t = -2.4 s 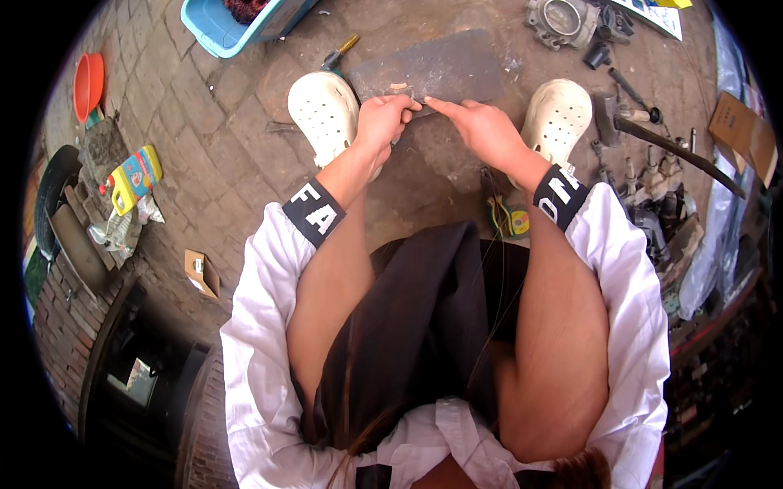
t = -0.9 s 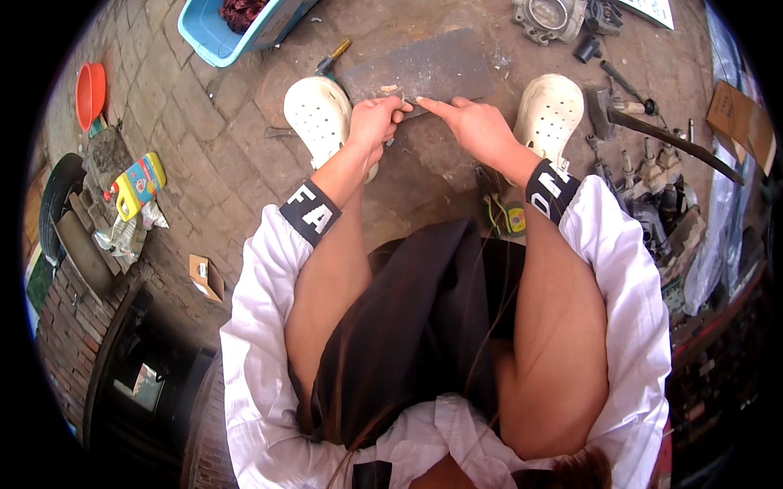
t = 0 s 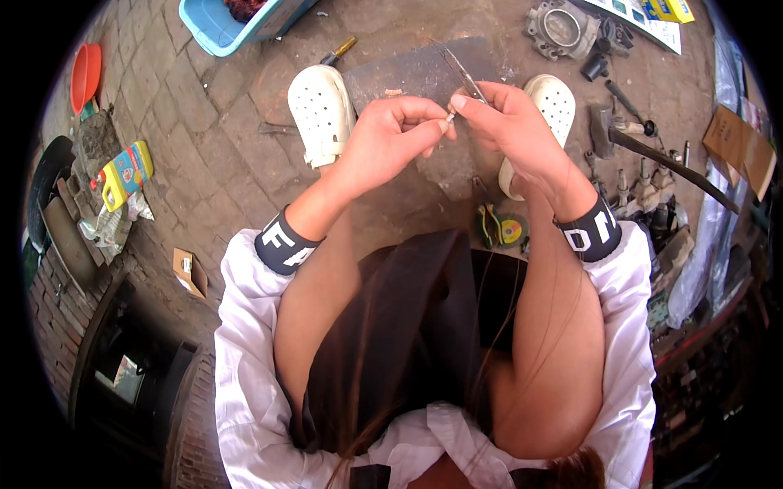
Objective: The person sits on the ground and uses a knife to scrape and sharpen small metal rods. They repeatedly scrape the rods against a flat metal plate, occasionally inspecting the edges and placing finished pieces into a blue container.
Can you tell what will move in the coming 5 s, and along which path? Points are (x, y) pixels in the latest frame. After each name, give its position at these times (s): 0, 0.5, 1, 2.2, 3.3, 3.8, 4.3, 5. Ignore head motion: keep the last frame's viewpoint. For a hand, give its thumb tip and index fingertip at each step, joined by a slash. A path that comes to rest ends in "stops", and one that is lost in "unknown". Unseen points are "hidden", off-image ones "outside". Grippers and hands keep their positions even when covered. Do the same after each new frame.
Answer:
small metal knife: (470, 84) (482, 72) (474, 79) (464, 90) (431, 119) (431, 120) (431, 120) (424, 117)
short thin metal rod: (449, 117) (401, 94) (451, 105) (442, 112) (409, 115) stops
left hand: (442, 125)/(450, 136) (405, 105)/(402, 113) (447, 106)/(451, 108) (439, 114)/(447, 120) (404, 115)/(413, 122) stops
right hand: (458, 100)/(453, 116) (467, 85)/(466, 100) (454, 94)/(453, 99) (450, 103)/(447, 104) (449, 129)/(430, 113) stops

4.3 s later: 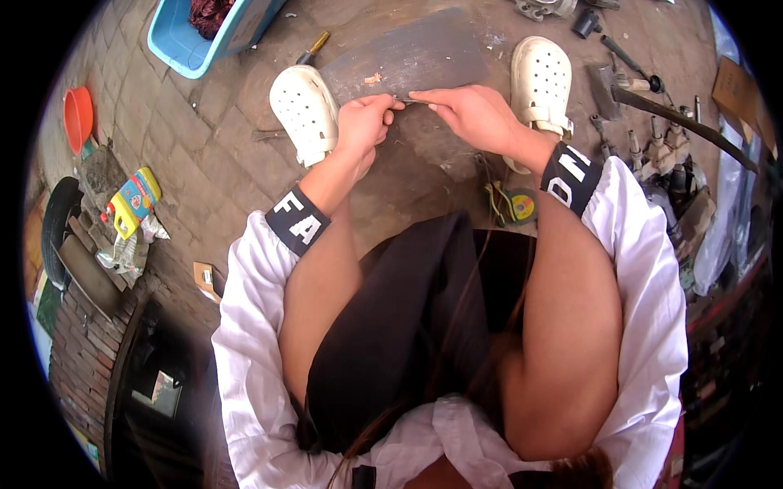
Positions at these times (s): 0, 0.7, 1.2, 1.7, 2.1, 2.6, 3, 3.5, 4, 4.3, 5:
small metal knife: (420, 101) (412, 100) (415, 100) (410, 101) (412, 97) (412, 103) (414, 102) (408, 100) (410, 103) (406, 99) (448, 70)
right hand: (436, 107)/(416, 97) (436, 106)/(416, 97) (435, 106)/(415, 95) (439, 108)/(415, 97) (436, 107)/(418, 97) (433, 110)/(414, 97) (430, 111)/(412, 98) (437, 112)/(413, 95) (437, 115)/(416, 99) (438, 113)/(416, 98) (437, 84)/(427, 74)

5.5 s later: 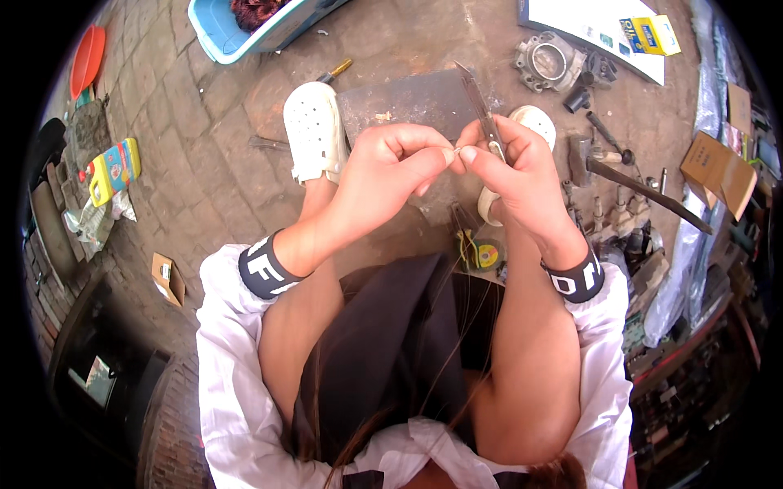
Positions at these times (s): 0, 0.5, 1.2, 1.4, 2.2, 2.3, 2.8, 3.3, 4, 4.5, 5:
small metal knife: (486, 119) (483, 124) (438, 136) (430, 144) stops
short thin metal rod: (456, 152) (457, 161) (413, 139) (409, 136) stops
left hand: (445, 156)/(456, 167) (443, 159)/(456, 181) (406, 142)/(416, 150) (404, 137)/(414, 146) (400, 131)/(407, 139) stops
right hand: (466, 149)/(459, 149) (463, 162)/(459, 156) (448, 145)/(445, 140) (445, 154)/(428, 137) (438, 151)/(423, 137) (438, 153)/(421, 136) (439, 154)/(423, 137) (439, 153)/(423, 140) (442, 149)/(427, 134) (438, 153)/(422, 139) (442, 147)/(429, 132)

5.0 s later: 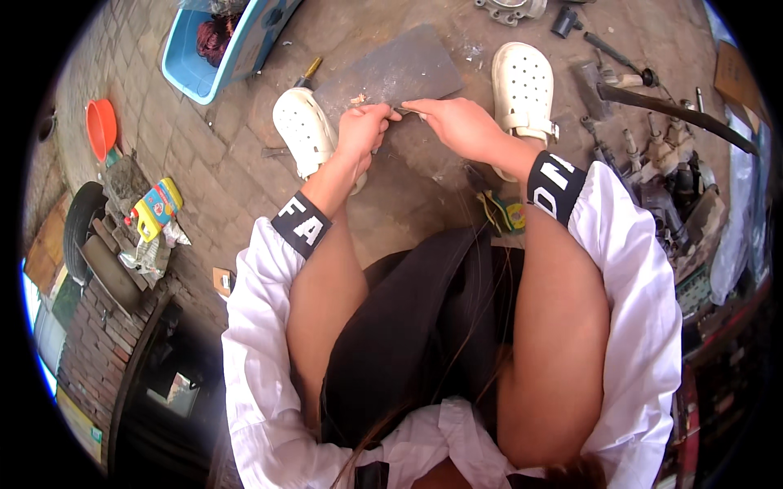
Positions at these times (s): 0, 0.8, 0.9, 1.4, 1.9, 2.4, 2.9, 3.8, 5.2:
small metal knife: (411, 111) (429, 74) (426, 75) (430, 82) (430, 65) (438, 94) (437, 92) (432, 85) (423, 107)
short thin metal rod: (395, 110) (412, 115) (409, 119) (417, 121) (421, 103) (416, 116) (415, 111) stops
left hand: (388, 110)/(399, 116) (401, 115)/(414, 129) (397, 119)/(410, 137) (405, 120)/(422, 135) (419, 117)/(421, 112) (411, 120)/(420, 126) (411, 110)/(420, 115) (408, 108)/(417, 112) (398, 105)/(408, 108)
right hand: (428, 112)/(413, 100) (417, 117)/(420, 115) (416, 120)/(419, 118) (419, 118)/(418, 114) (425, 101)/(425, 104) (429, 106)/(436, 111) (442, 101)/(437, 89) (435, 100)/(432, 95) (434, 113)/(420, 103)

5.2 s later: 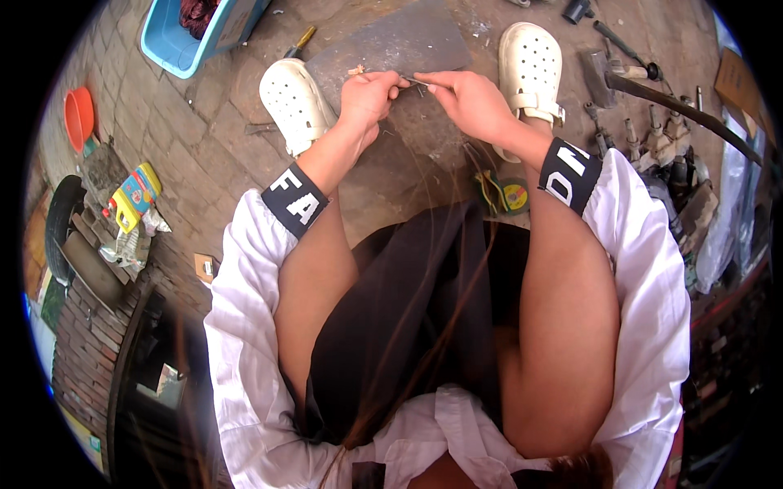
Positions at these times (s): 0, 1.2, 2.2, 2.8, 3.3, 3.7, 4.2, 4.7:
small metal knife: (423, 82) (421, 82) (425, 82) (453, 56) (442, 54) (446, 58) (428, 86) (423, 87)
short thin metal rod: (410, 82) (408, 83) (410, 83) (427, 80) (428, 87) (427, 77) (411, 88) (406, 83)
left hand: (396, 79)/(406, 83) (395, 80)/(404, 83) (397, 81)/(405, 84) (424, 84)/(434, 90) (420, 88)/(436, 102) (421, 79)/(434, 84) (402, 91)/(411, 99) (398, 81)/(404, 92)
right hand: (436, 89)/(421, 78) (436, 88)/(421, 79) (436, 85)/(425, 73) (438, 79)/(435, 81) (435, 80)/(428, 86) (434, 71)/(429, 78) (438, 90)/(446, 97) (431, 91)/(432, 94)

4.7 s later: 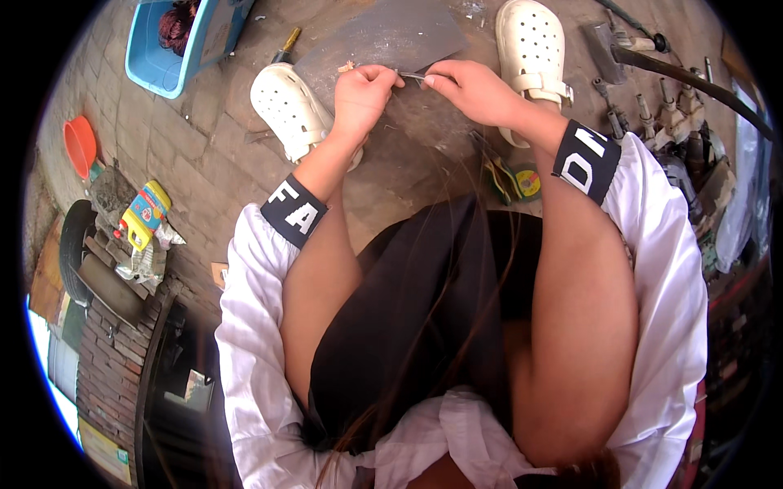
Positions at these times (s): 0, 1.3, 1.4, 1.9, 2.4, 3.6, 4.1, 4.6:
small metal knife: (420, 77) (429, 76) (431, 76) (428, 73) (426, 58) (421, 73) stops
left hand: (393, 73)/(401, 84) (380, 111)/(400, 77) (381, 110)/(399, 77) (383, 112)/(403, 78) stops
right hand: (427, 80)/(430, 83) (435, 81)/(456, 94) (436, 81)/(457, 95) (432, 78)/(455, 92) (426, 69)/(450, 89) (421, 78)/(459, 100) (420, 76)/(454, 92) (423, 74)/(461, 95)

